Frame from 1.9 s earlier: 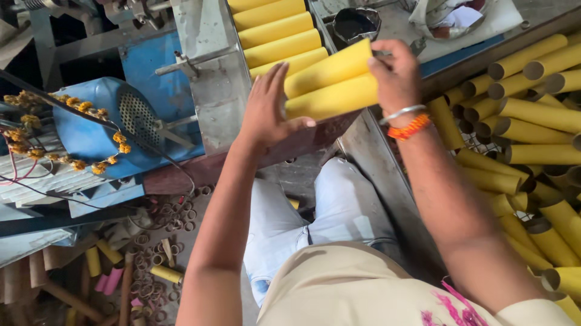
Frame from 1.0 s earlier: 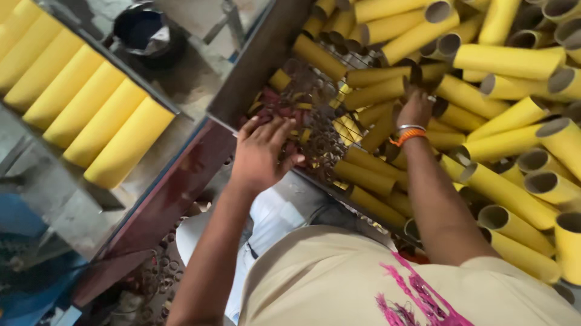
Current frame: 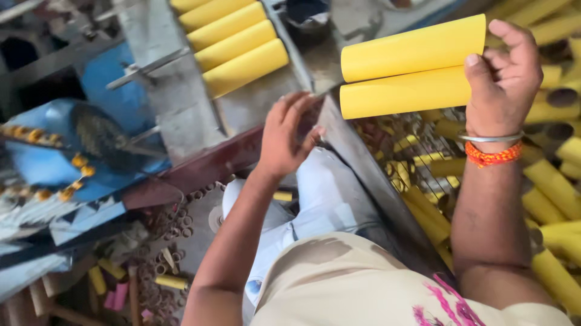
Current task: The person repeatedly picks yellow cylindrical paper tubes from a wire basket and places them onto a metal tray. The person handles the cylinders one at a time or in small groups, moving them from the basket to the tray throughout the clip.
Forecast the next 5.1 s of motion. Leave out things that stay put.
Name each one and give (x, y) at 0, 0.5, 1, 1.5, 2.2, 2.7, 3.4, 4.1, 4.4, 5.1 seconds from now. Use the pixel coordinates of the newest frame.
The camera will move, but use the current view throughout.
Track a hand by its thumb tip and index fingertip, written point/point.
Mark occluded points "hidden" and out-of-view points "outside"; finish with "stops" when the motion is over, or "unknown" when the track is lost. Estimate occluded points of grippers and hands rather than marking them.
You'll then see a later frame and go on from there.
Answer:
pair of yellow paper tubes: (413, 71) (313, 72) (267, 82) (253, 94) (236, 59) stops
pair of yellow paper tubes: hidden hidden hidden hidden (384, 156) (391, 161) (347, 58) (264, 74) (267, 83) (227, 48)
left hand: (321, 130)/(310, 96) (255, 123)/(229, 92) (273, 122)/(243, 59) (305, 120)/(296, 74) (391, 152)/(388, 133) (384, 146)/(385, 138) (293, 127)/(284, 123) (263, 115)/(229, 62) (264, 118)/(247, 71) (393, 132)/(396, 124)
right hand: (465, 58)/(486, 34) (350, 48)/(351, 25) (291, 58)/(288, 44) (419, 110)/(419, 104) (398, 137)/(397, 122) (399, 137)/(396, 131) (403, 36)/(414, 17) (290, 48)/(287, 35) (332, 60)/(331, 54) (420, 152)/(432, 132)

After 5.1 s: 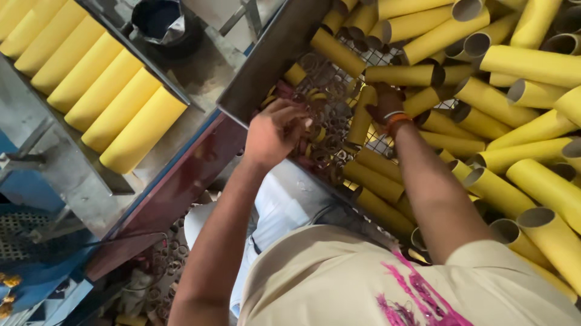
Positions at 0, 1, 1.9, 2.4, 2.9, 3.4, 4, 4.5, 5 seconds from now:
pair of yellow paper tubes: (368, 113) (362, 90) (159, 101) (152, 121) (98, 102) stops
pair of yellow paper tubes: hidden hidden hidden hidden hidden (389, 131) (385, 163) (279, 51) (149, 122)
left hand: (303, 123)/(303, 114) (291, 131)/(291, 127) (128, 161)/(75, 137) (170, 152)/(122, 117) (303, 124)/(299, 116) (300, 121)/(294, 120) (300, 128)/(293, 123) (162, 153)/(156, 153) (152, 161)/(91, 122)
right hand: (366, 107)/(370, 84) (386, 70)/(389, 60) (166, 65)/(151, 46) (308, 49)/(312, 47) (379, 122)/(389, 103) (389, 100)/(379, 89) (364, 144)/(356, 141) (306, 20)/(299, 2) (129, 94)/(127, 91)

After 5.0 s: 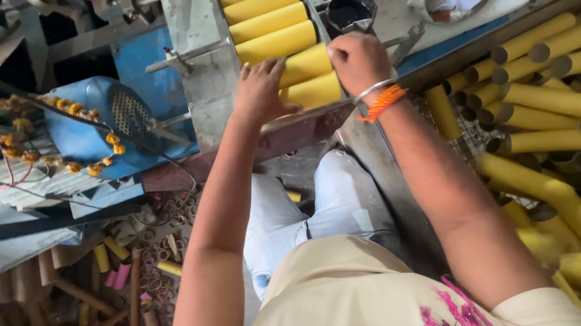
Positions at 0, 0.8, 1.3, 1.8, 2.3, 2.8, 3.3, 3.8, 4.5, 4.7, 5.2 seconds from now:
pair of yellow paper tubes: (307, 79) (285, 41) stops
pair of yellow paper tubes: hidden hidden (422, 157) (420, 174) (496, 98) (297, 74) (284, 51) stops
pair of yellow paper tubes: hidden hidden hidden hidden hidden hidden hidden (453, 158) (462, 141) (511, 96) (332, 78)
left hand: (299, 109)/(280, 54) (430, 150)/(432, 128) (423, 140)/(421, 132) (423, 143)/(424, 133) (401, 122)/(396, 87) (296, 114)/(284, 49) (351, 111)/(350, 65) (435, 153)/(435, 129) (409, 171)/(415, 157) (370, 212)/(376, 202) (361, 213)/(366, 206)
right hand: (334, 49)/(333, 46) (419, 179)/(434, 158) (428, 142)/(432, 116) (427, 156)/(422, 146) (546, 103)/(553, 85) (323, 51)/(324, 47) (478, 146)/(483, 141) (422, 184)/(452, 159) (486, 136)/(490, 127) (561, 106)/(558, 103) (371, 52)/(372, 35)

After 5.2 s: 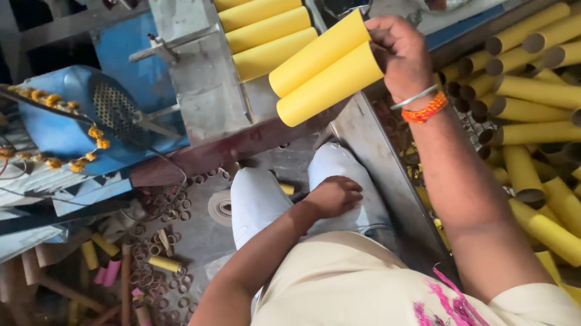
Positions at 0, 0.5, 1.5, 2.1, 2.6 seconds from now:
pair of yellow paper tubes: (327, 71) (281, 58) stops
pair of yellow paper tubes: hidden hidden (409, 212) (425, 222) (440, 103)
left hand: (354, 206)/(359, 200) (353, 212)/(355, 204) (428, 158)/(431, 139) (419, 157)/(422, 136) (391, 132)/(385, 81)
right hand: (366, 44)/(367, 27) (348, 52)/(342, 39) (385, 209)/(378, 176) (389, 207)/(381, 183) (492, 103)/(523, 44)

